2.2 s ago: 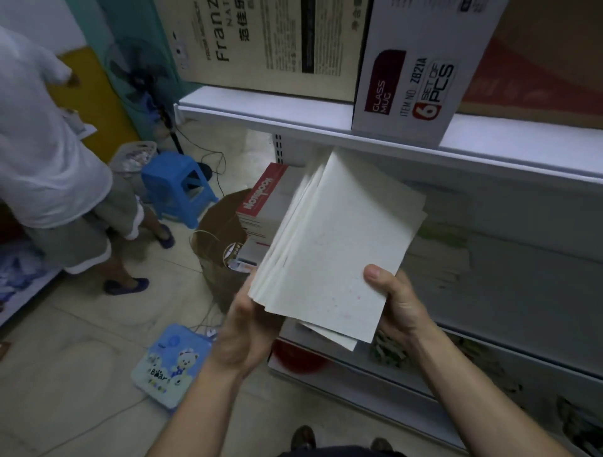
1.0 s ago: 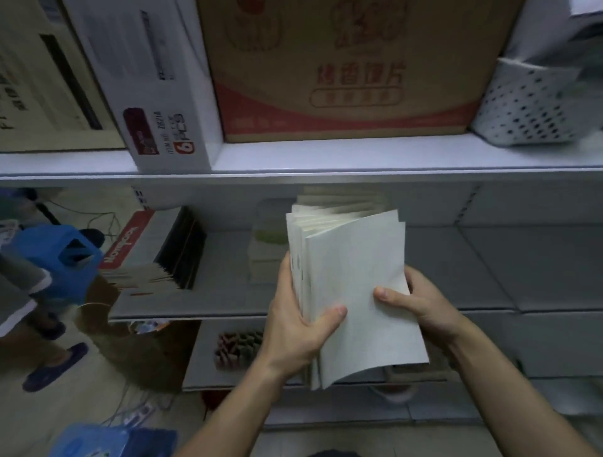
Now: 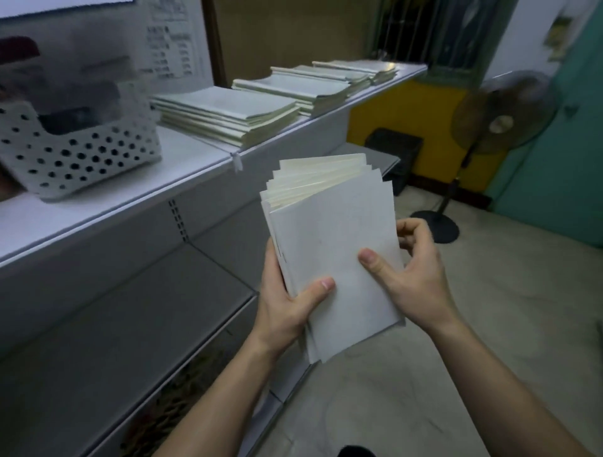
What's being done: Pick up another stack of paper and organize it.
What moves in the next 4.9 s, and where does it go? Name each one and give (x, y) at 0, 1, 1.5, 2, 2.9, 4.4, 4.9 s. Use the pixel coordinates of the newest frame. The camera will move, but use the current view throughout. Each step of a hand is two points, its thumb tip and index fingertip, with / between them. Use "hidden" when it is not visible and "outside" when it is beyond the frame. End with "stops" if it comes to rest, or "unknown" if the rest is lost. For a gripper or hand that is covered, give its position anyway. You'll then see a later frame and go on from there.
stack of white paper notebooks: (334, 254) (372, 128) (340, 127) (288, 124) (343, 109) (367, 91) (372, 82)
white paper notebook: hidden (398, 100) (324, 31) (238, 89) hidden (273, 77) (273, 77)
white notebook with green constellations: hidden hidden hidden (283, 140) (338, 107) (297, 82) (355, 63)
white notebook with blue constellations: hidden hidden hidden hidden hidden (365, 93) (371, 82)
left hand: (328, 277)/(295, 235) (404, 112)/(341, 115) unknown
right hand: (360, 253)/(388, 229) (421, 81)/(406, 73) (331, 18)/(322, 22) (241, 78)/(239, 75) (348, 76)/(318, 65) (301, 74)/(300, 60) (355, 11)/(339, 36)

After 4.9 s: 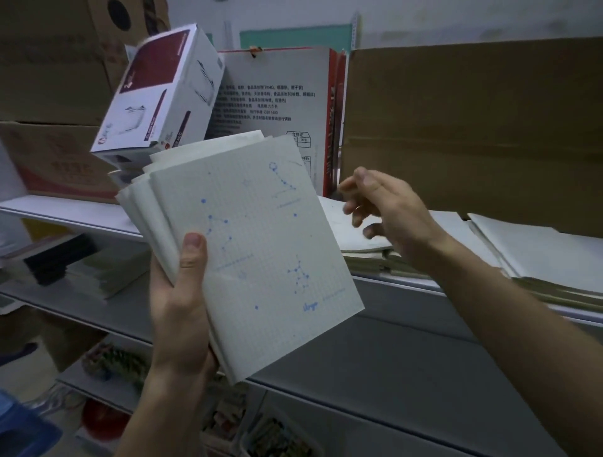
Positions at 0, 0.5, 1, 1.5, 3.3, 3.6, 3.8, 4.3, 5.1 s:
stack of white paper notebooks: (245, 254) (271, 255) (298, 247) (353, 254) (290, 243) (145, 258) (133, 260) (91, 262) hidden
white notebook with blue constellations: (256, 254) (354, 214) (434, 218) hidden hidden (414, 227) stops
white notebook with yellow constellations: hidden hidden (302, 251) (356, 259) (516, 238) stops
white grid paper notebook: hidden hidden hidden hidden (298, 249) (262, 224) (288, 179) (267, 207) hidden
white notebook with green constellations: hidden hidden hidden hidden hidden hidden (132, 264) (92, 267) (148, 255)
left hand: (193, 239)/(191, 221) (241, 222)/(264, 211) (239, 218)/(261, 211) (297, 218)/(319, 212) (215, 204)/(239, 205) (107, 223)/(144, 221) (48, 234)/(91, 232) outside/(51, 237) unknown
right hand: (352, 172)/(343, 193) (401, 207)/(408, 203) (457, 213)/(475, 215) (380, 233)/(404, 215) (330, 205)/(346, 194) (271, 182)/(281, 177) (295, 157)/(298, 157) (266, 195)/(287, 194) (177, 216)/(213, 205)

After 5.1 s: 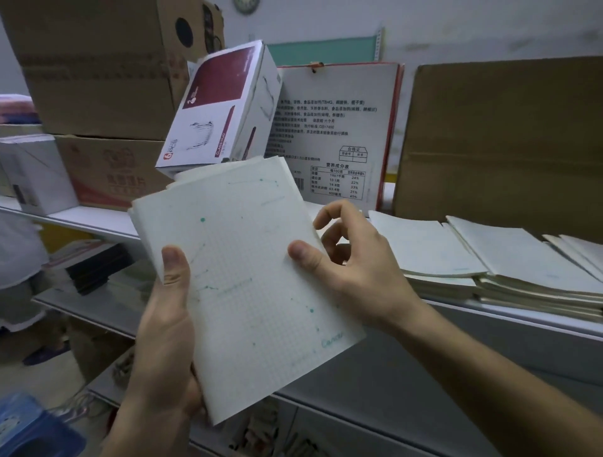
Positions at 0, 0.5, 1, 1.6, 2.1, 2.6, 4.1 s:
stack of white paper notebooks: hidden hidden hidden hidden hidden (332, 206) (483, 230)
white notebook with green constellations: (254, 283) (384, 210) hidden hidden hidden (448, 251) (448, 251)
right hand: (292, 243)/(318, 230) (426, 190)/(423, 180) unknown

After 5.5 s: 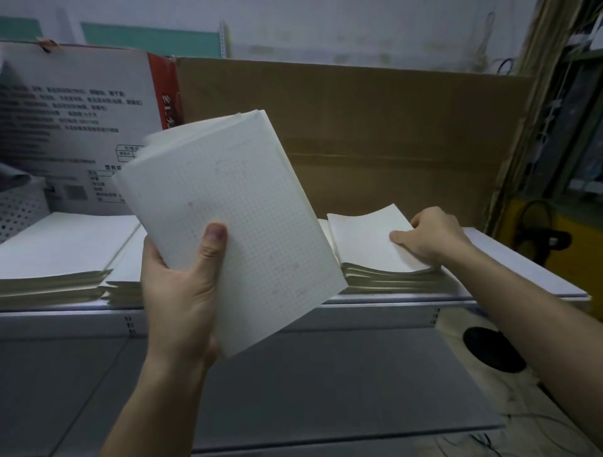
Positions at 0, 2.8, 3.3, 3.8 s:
stack of white paper notebooks: (236, 226) hidden hidden outside
white notebook with green constellations: hidden outside (186, 230) (158, 244)
right hand: (392, 232)/(411, 240) outside/(4, 240) (199, 218)/(210, 220) (160, 209)/(161, 192)

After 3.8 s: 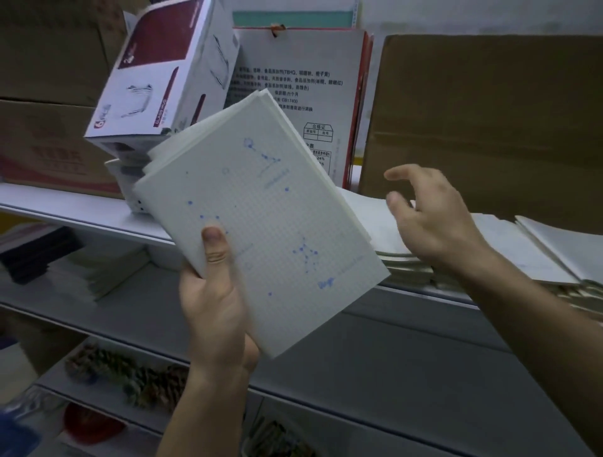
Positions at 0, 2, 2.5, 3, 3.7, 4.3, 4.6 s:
stack of white paper notebooks: (264, 221) (425, 240) (475, 247) (483, 248) (408, 228) (155, 241) (139, 238)
white notebook with yellow constellations: hidden (407, 256) (577, 202) (573, 249) (579, 251) stops
white notebook with pink constellations: hidden hidden (447, 254) (455, 252) (407, 242) (301, 171) (286, 194)
white notebook with green constellations: hidden hidden hidden hidden hidden (160, 246) (143, 247)
left hand: (208, 223)/(224, 218) (418, 255)/(389, 239) (434, 248)/(441, 238) (442, 247)/(447, 236) (384, 235)/(369, 228) (94, 248)/(112, 240) (66, 255)/(88, 246)
right hand: (389, 189)/(385, 172) (527, 244)/(516, 225) outside outside (463, 223)/(476, 190) (325, 163)/(329, 161) (307, 182)/(316, 184)

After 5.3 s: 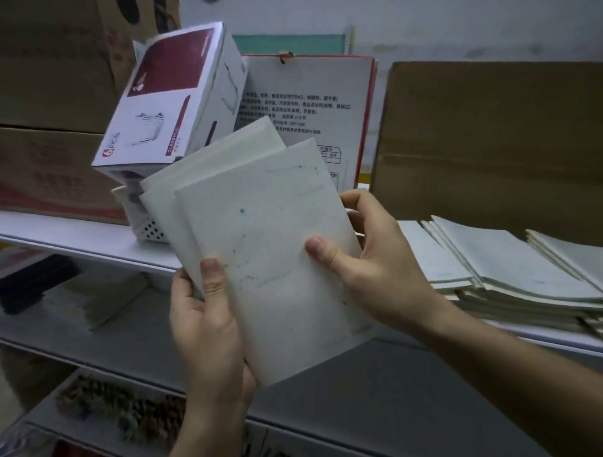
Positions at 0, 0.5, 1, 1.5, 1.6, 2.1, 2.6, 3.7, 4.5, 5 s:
stack of white paper notebooks: (231, 226) (254, 205) (298, 215) hidden hidden hidden hidden hidden hidden hidden
white notebook with green constellations: (273, 259) (411, 224) (422, 254) stops
white notebook with blue constellations: hidden (253, 210) (291, 217) (457, 218) (495, 222) (497, 254) hidden (488, 251) (488, 251) hidden
cream grid paper notebook: hidden hidden hidden (385, 216) (406, 227) (462, 236) outside outside outside hidden
left hand: (210, 260)/(216, 253) (228, 226)/(230, 234) (259, 235)/(257, 236) (331, 244)/(341, 243) (335, 246)/(344, 243) (370, 262)/(379, 261) (523, 287)/(513, 277) (581, 327)/(538, 293) (532, 312)/(490, 257) (130, 439)/(112, 378)
right hand: (305, 238)/(324, 211) (430, 207)/(427, 210) (426, 188)/(420, 178) (509, 212)/(511, 196) (540, 214)/(537, 205) (541, 249)/(547, 219) outside/(598, 246) outside (588, 311)/(566, 273) (265, 413)/(241, 359)

